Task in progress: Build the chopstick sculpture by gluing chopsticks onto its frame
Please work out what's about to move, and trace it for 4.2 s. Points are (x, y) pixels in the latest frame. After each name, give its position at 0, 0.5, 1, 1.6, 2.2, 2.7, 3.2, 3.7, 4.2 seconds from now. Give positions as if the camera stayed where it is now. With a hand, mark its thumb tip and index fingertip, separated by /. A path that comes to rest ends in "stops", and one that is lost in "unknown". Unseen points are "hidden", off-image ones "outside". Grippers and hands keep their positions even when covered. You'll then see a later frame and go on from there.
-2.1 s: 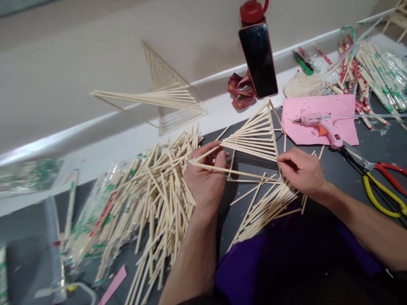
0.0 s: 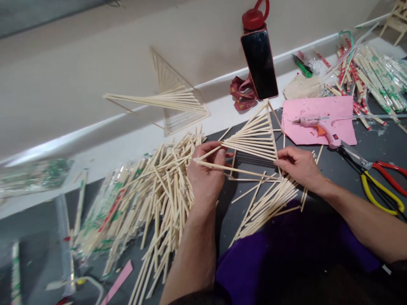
twisted chopstick sculpture frame: (255, 140) (255, 138) (263, 140) (258, 139) (252, 124) (258, 127) stops
single wooden chopstick: (251, 152) (251, 151) (258, 152) (312, 131) (300, 134) (294, 136) (289, 144) (264, 184) (282, 186)
left hand: (145, 152)/(141, 147) (146, 152)/(141, 147) (145, 150)/(142, 147) (138, 146)/(134, 144) (137, 139)/(135, 138) (159, 181)/(151, 172) (176, 199)/(180, 192) (195, 186)/(195, 180) (194, 181)/(189, 182)
right hand: (194, 164)/(195, 165) (195, 164)/(196, 166) (200, 163)/(201, 170) (237, 156)/(239, 161) (233, 163)/(235, 166) (233, 164)/(235, 168) (229, 169)/(230, 173) (211, 187)/(211, 193) (244, 136)/(251, 132)

